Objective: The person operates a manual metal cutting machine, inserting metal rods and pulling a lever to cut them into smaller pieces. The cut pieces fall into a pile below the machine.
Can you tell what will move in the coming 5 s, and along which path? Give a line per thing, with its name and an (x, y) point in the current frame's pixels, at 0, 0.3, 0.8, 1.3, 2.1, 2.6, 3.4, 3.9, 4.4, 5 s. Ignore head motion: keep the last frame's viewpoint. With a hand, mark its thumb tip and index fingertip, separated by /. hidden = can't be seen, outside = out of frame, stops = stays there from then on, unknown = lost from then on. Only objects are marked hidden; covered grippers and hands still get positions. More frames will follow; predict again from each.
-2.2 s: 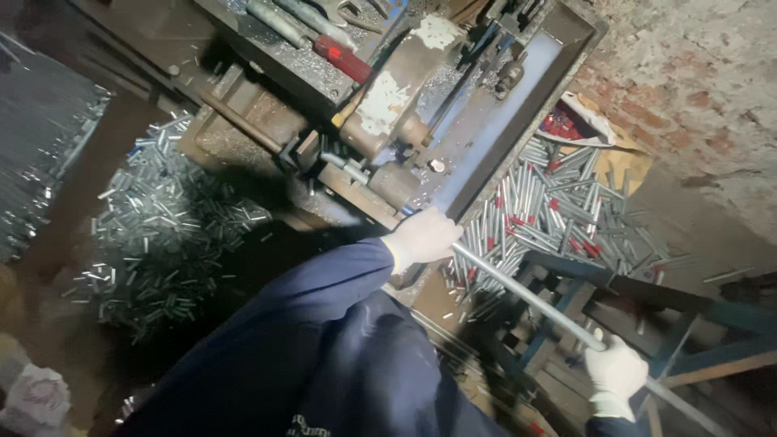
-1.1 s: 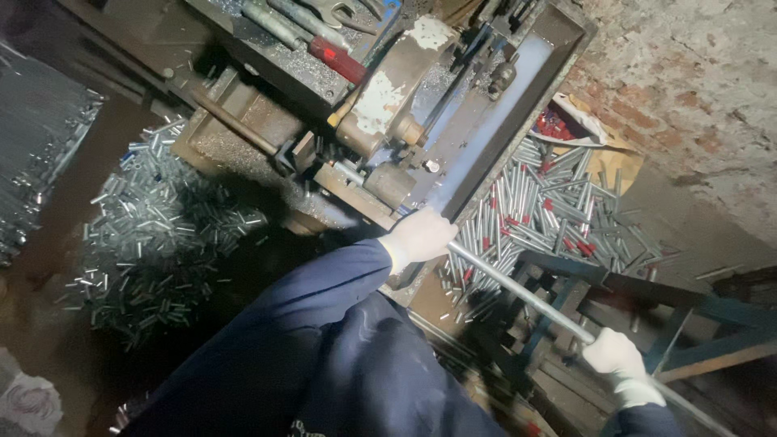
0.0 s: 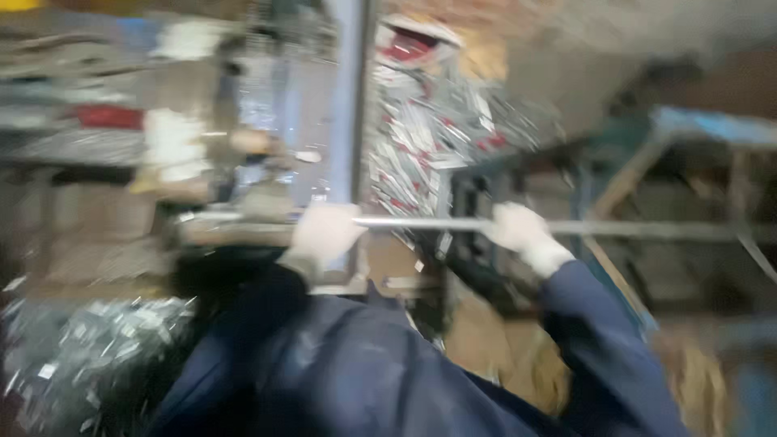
long silver metal rod: (486, 226) (541, 230) (527, 228) (523, 222) (458, 217) (452, 212) (458, 200) (461, 215) stops
left hand: (365, 231)/(353, 230) (361, 227)/(344, 220) (357, 220)/(338, 214) (358, 213)/(341, 207) (367, 214)/(355, 208) (364, 211)/(358, 194) (365, 197)/(354, 193) (357, 204)/(354, 203) (358, 207)/(353, 202) (362, 215)/(355, 203)
right hand: (480, 223)/(499, 223) (479, 231)/(485, 228) (470, 231)/(472, 226) (475, 222)/(479, 222) (464, 221)/(474, 218) (464, 231)/(482, 230) (462, 210)/(467, 198) (527, 218)/(541, 227) (519, 227)/(532, 229) (516, 225)/(530, 229)

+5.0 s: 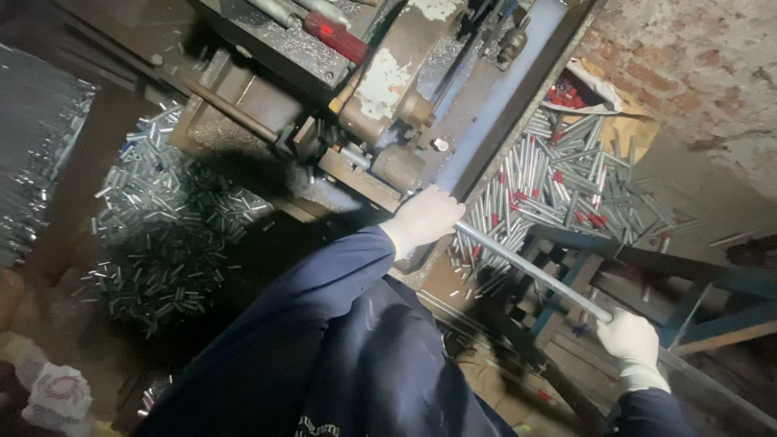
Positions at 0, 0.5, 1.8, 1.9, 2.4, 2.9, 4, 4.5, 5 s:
long silver metal rod: (544, 278) (545, 277) (549, 266) (550, 264) (551, 284) (557, 275) (551, 280) stops
left hand: (453, 233)/(452, 218) (454, 229)/(450, 217) (461, 223)/(453, 211) (465, 221)/(455, 210) (460, 226)/(451, 220) (463, 224)/(456, 215) (460, 232)/(452, 219) (453, 229)/(447, 219) (453, 231)/(447, 220)
right hand: (597, 316)/(609, 326) (598, 314)/(604, 320) (611, 311)/(613, 308) (605, 297)/(614, 301) (578, 308)/(587, 307) (581, 303)/(591, 305) (607, 324)/(619, 325) (603, 323)/(615, 329) (606, 326)/(617, 332)

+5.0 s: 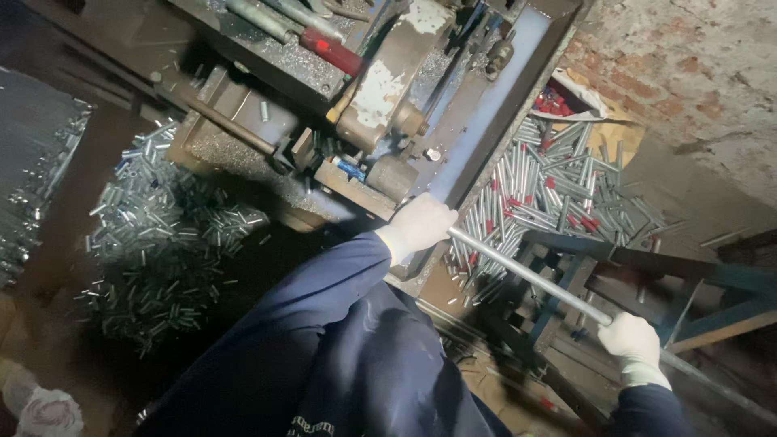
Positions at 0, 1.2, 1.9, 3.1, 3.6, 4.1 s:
long silver metal rod: (544, 284) (546, 267) (549, 278) (552, 281) (549, 279) (545, 278)
left hand: (449, 236)/(442, 225) (457, 221)/(448, 217) (451, 228)/(447, 224) (460, 233)/(451, 224) (458, 226)/(450, 222) (445, 229)/(444, 219)
right hand: (603, 325)/(614, 331) (583, 302)/(604, 309) (570, 309)/(581, 309) (613, 325)/(625, 324) (594, 310)/(612, 321) (590, 311)/(601, 317)

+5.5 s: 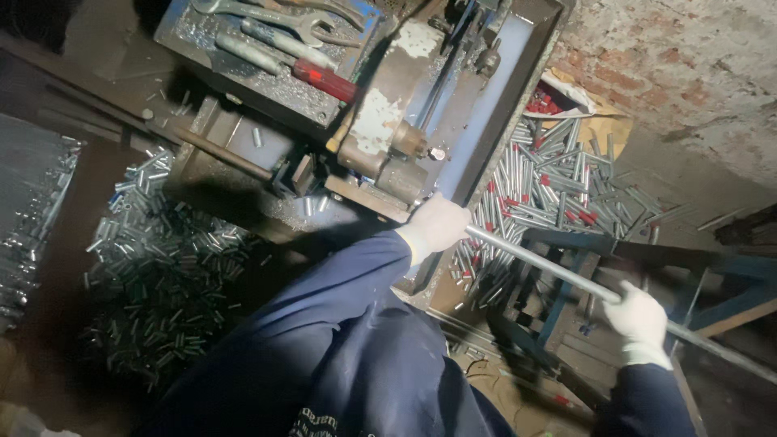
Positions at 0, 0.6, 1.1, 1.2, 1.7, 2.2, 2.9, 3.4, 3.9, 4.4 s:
long silver metal rod: (556, 269) (558, 282) (563, 274) (563, 270) (561, 281) (558, 286) (561, 284) (558, 279) (558, 270) (559, 280)
right hand: (609, 298)/(620, 283) (575, 299)/(588, 303) (587, 294)/(591, 296) (588, 294)/(591, 295) (630, 315)/(632, 312) (604, 298)/(614, 313) (600, 308)/(619, 315) (613, 314)/(624, 315) (594, 300)/(612, 291) (578, 289)/(586, 292)

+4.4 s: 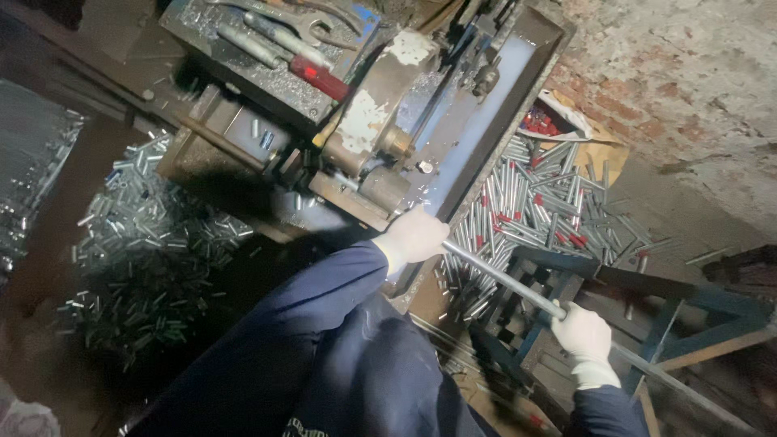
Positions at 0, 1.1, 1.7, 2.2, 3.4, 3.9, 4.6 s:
right hand: (553, 308)/(562, 313) (600, 345)/(608, 340) (575, 333)/(586, 339) (579, 335)/(593, 342) (591, 341)/(602, 337) (550, 307)/(563, 314) (559, 318)/(566, 319)

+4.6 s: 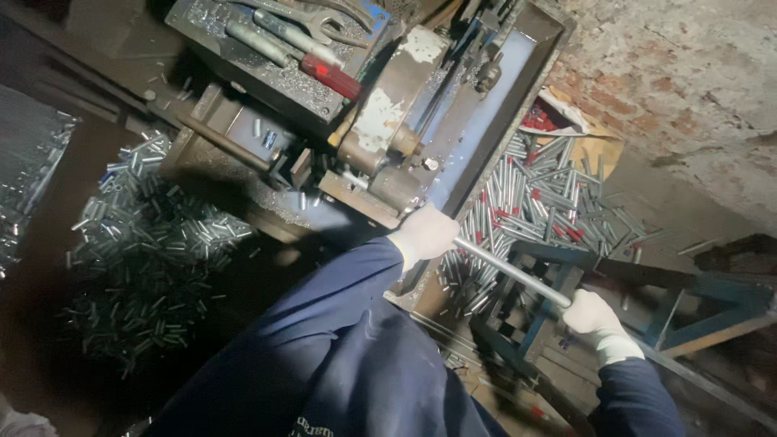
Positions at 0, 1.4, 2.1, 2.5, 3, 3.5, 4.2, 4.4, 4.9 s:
right hand: (564, 310)/(571, 311) (581, 311)/(585, 325) (580, 321)/(582, 322) (581, 323)/(595, 324) (588, 323)/(598, 325) (557, 308)/(578, 307) (562, 315)/(574, 313) (568, 312)/(575, 311) (565, 303)/(573, 288)

